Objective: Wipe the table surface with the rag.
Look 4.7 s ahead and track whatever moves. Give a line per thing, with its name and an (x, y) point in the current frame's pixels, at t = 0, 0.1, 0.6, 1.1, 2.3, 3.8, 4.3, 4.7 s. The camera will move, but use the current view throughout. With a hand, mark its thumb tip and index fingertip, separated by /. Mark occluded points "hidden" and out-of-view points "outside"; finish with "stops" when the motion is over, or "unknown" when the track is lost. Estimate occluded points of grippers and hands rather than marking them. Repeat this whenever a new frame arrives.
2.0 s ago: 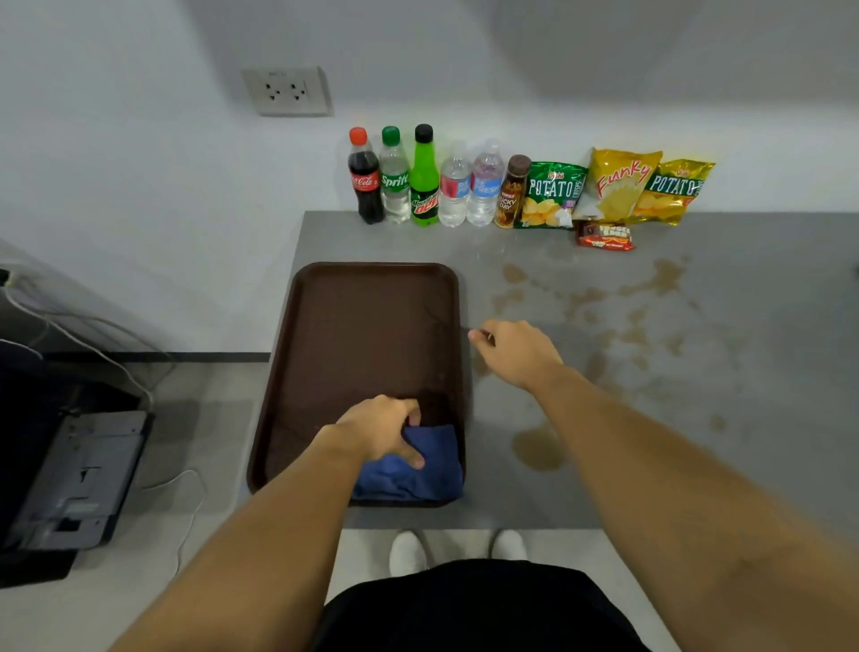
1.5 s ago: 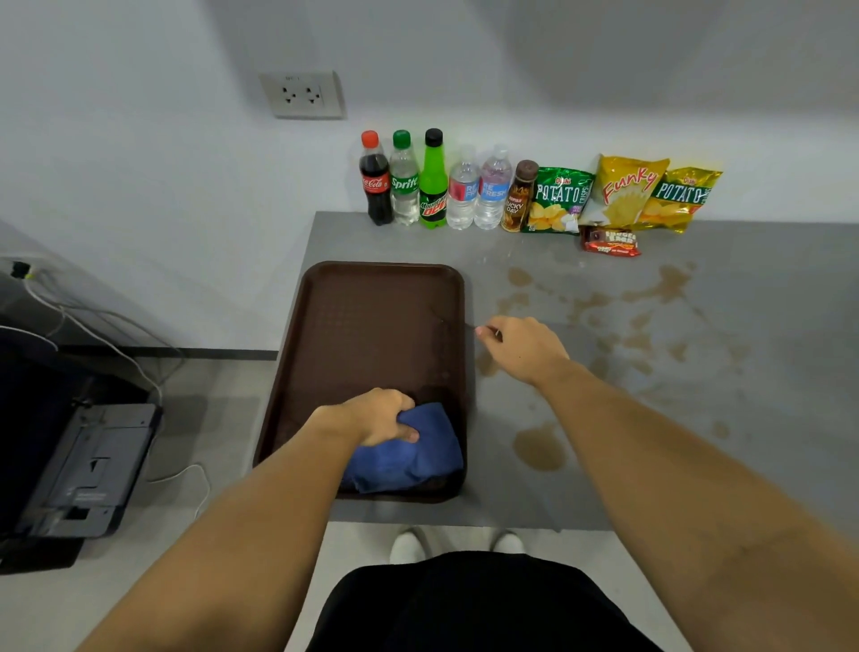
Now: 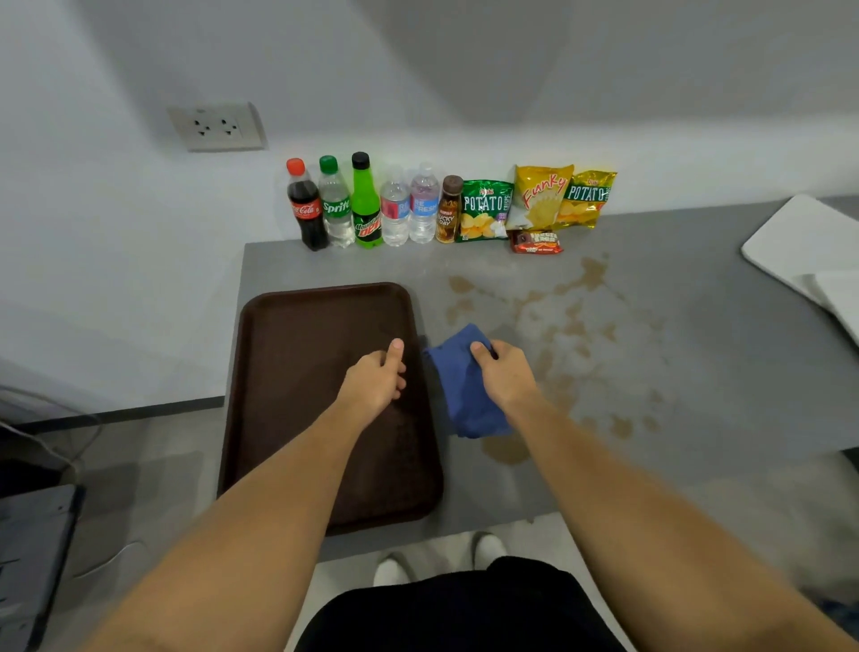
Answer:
blue cloth rag: (467, 383) (478, 402) (477, 434) (476, 431) (524, 437) (541, 386) (566, 422) (595, 366)
left hand: (395, 340)/(404, 370) (398, 352)/(405, 377) (414, 356)/(419, 380) (420, 354)/(420, 376) (451, 360)/(447, 388) (481, 373)/(476, 396) (518, 374)/(512, 392) (528, 387)/(517, 371)
right hand: (475, 343)/(482, 368) (484, 362)/(490, 386) (485, 401)/(493, 403) (463, 434)/(468, 392) (503, 443)/(507, 403) (523, 390)/(526, 356) (546, 429)/(546, 391) (577, 369)/(578, 338)

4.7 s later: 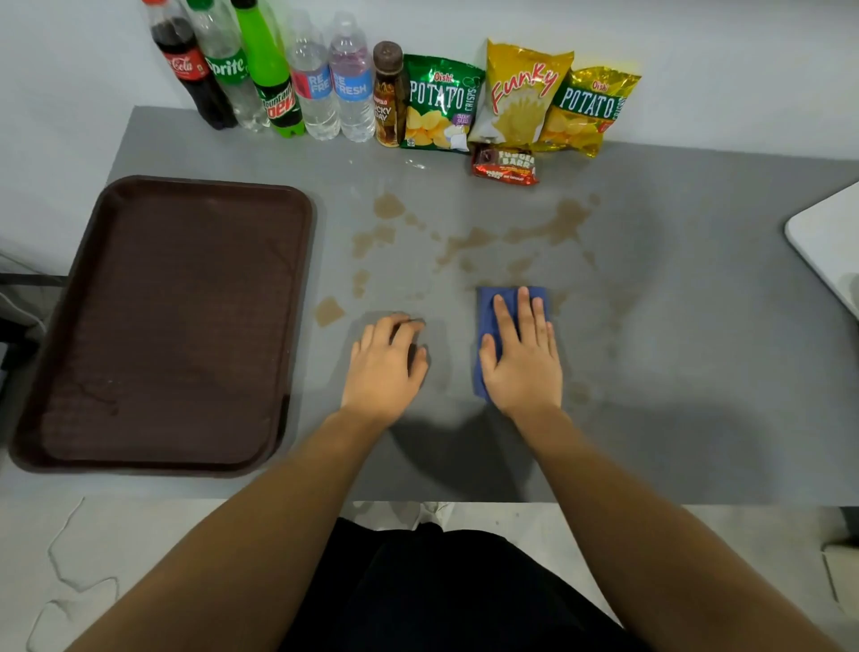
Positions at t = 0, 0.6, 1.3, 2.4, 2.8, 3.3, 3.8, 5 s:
blue cloth rag: (514, 341) (496, 384) (583, 403) (536, 404) (521, 314) (537, 369) (525, 316) (566, 270)
left hand: (419, 352)/(415, 328) (434, 358)/(419, 318) stops
right hand: (491, 341)/(507, 301) (471, 388)/(483, 341) (558, 397)/(581, 358) (511, 402)/(532, 359) (497, 311)/(514, 275) (513, 360)/(545, 329) (501, 310)/(522, 275) (544, 263)/(562, 232)

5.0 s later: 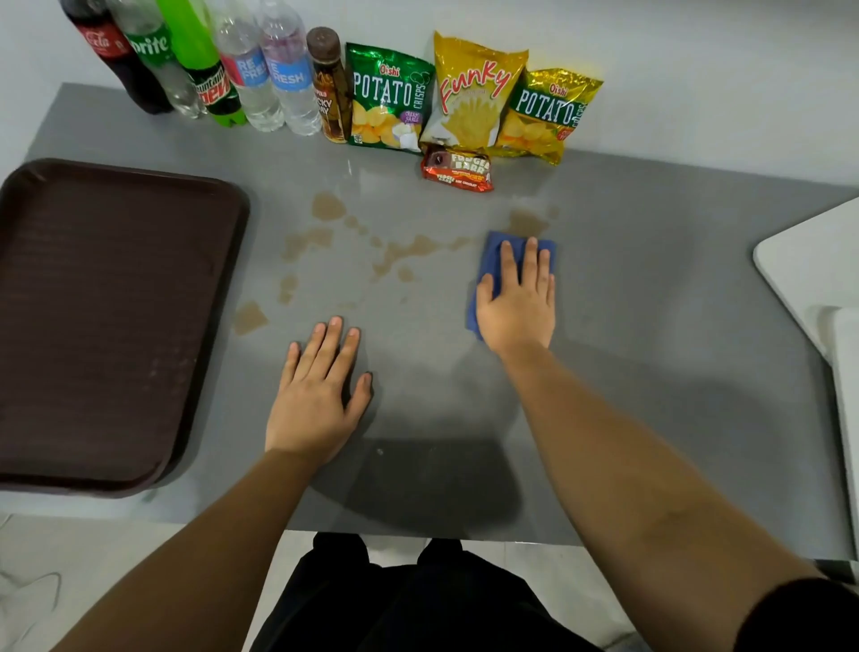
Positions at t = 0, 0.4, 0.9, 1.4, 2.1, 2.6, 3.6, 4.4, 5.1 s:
blue cloth rag: (514, 286) (515, 352) (435, 325) (450, 373) (408, 391) (287, 426) (287, 431) (313, 294) (270, 329)
left hand: (360, 374)/(347, 328) (362, 374)/(347, 327) (362, 375)/(347, 328) (362, 374)/(349, 329) (450, 374)/(432, 331) (331, 409)/(304, 365) (333, 424)/(321, 375) (360, 277)/(338, 239) (312, 315)/(299, 282)
right hand: (490, 277)/(512, 245) (491, 348)/(516, 313) (409, 322)/(424, 281) (425, 366)/(448, 322) (482, 355)/(483, 331) (420, 357)/(442, 318) stops

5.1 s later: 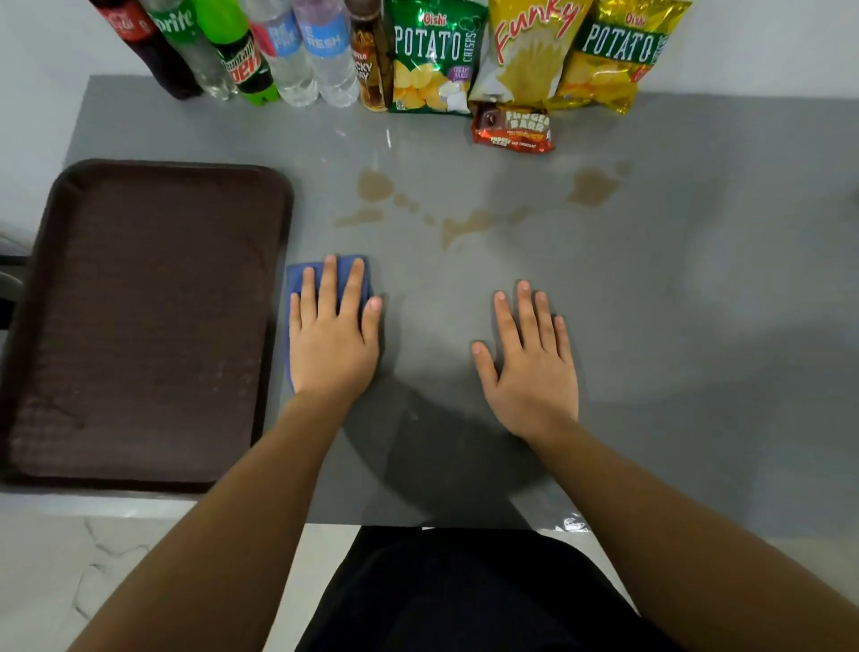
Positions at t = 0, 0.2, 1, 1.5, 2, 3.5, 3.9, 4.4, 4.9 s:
blue cloth rag: (329, 323) (328, 257) (371, 296) (371, 191) (452, 257) (519, 278) (550, 222) (569, 271) (623, 196)
left hand: (370, 305)/(352, 270) (368, 234)/(347, 204) (407, 278)/(396, 245) (409, 172)/(395, 139) (493, 234)/(484, 199) (391, 273)/(374, 239) (391, 275)/(373, 239) (395, 272)/(373, 237) (398, 271)/(373, 235)
right hand: (484, 343)/(510, 295) (484, 342)/(511, 295) (486, 343)/(511, 294) (483, 344)/(510, 294) (482, 343)/(510, 293) (491, 265)/(511, 229) (521, 203)/(535, 169) (540, 253)/(568, 217) (602, 172)/(623, 144)

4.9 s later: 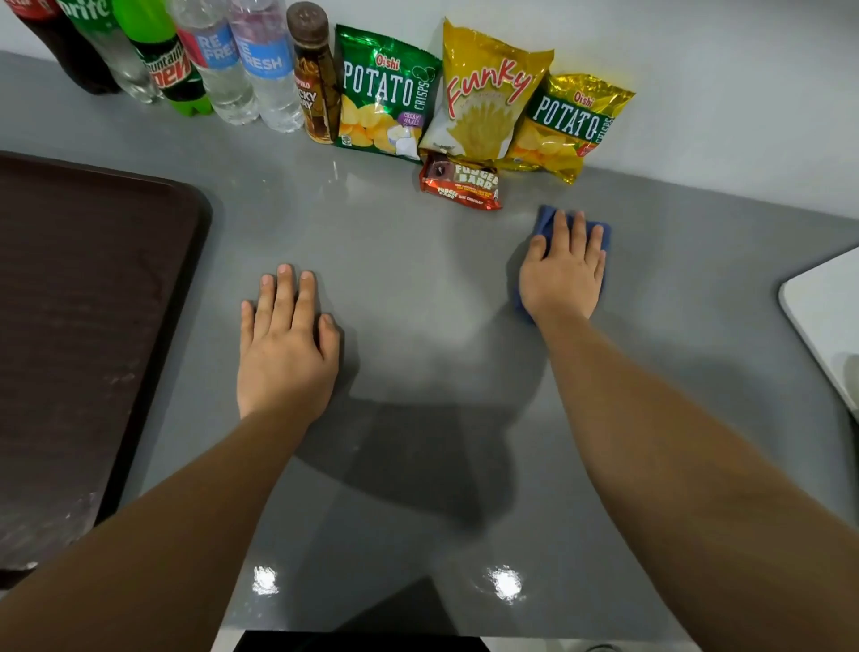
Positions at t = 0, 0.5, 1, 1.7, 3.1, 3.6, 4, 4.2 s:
blue cloth rag: (564, 263) (513, 304) (578, 286) (503, 328) (523, 422) (383, 473) (326, 389) (369, 398)
left hand: (320, 318)/(297, 274) (321, 317)/(299, 274) (317, 318)/(296, 273) (320, 319)/(298, 276) (233, 323)/(232, 328) (121, 430)/(138, 468) (99, 445)/(122, 475) (63, 452)/(86, 488)
right hand: (545, 238)/(567, 214) (487, 280)/(513, 251) (555, 265)/(577, 237) (474, 313)/(491, 276) (489, 413)/(511, 369) (347, 479)/(356, 424) (293, 388)/(299, 340) (338, 392)/(347, 345)

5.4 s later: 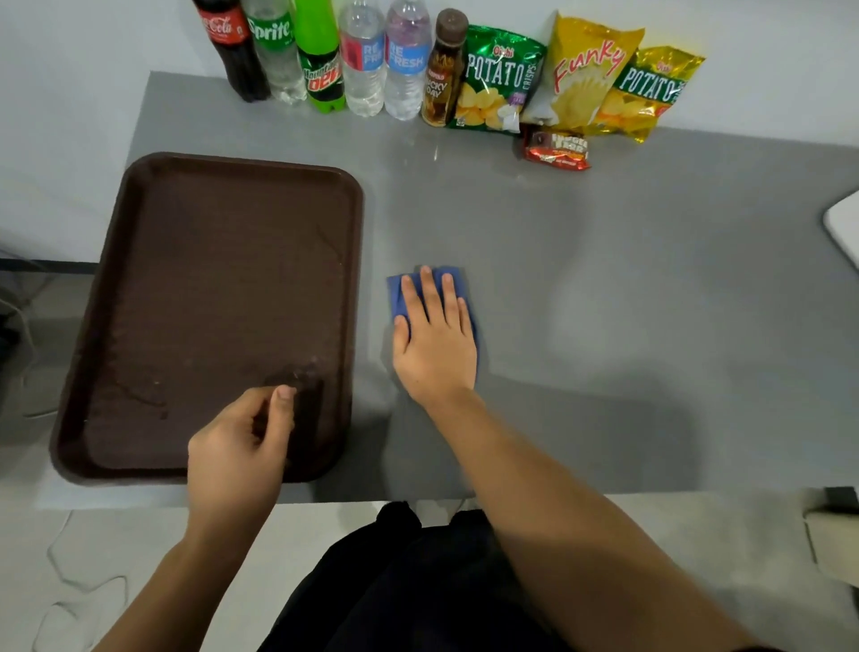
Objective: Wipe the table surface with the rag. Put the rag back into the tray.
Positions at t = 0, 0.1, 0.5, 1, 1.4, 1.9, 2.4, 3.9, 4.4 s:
blue cloth rag: (432, 325) (462, 331) (563, 406) (542, 428) (604, 426) (470, 441) (461, 395) (406, 392) (362, 335)
left hand: (279, 389)/(291, 398) (298, 394)/(310, 399) (360, 400)/(366, 406) (411, 425)/(409, 439) (410, 439)/(412, 458) (370, 448)/(379, 454) (300, 422)/(313, 430) (273, 416)/(286, 425) (309, 395)/(317, 382)
right hand: (405, 319)/(413, 280) (435, 324)/(446, 285) (537, 398)/(543, 357) (513, 426)/(518, 381) (579, 419)/(578, 374) (438, 457)/(435, 406) (435, 388)/(440, 346) (408, 336)/(408, 320) (377, 326)/(370, 307)

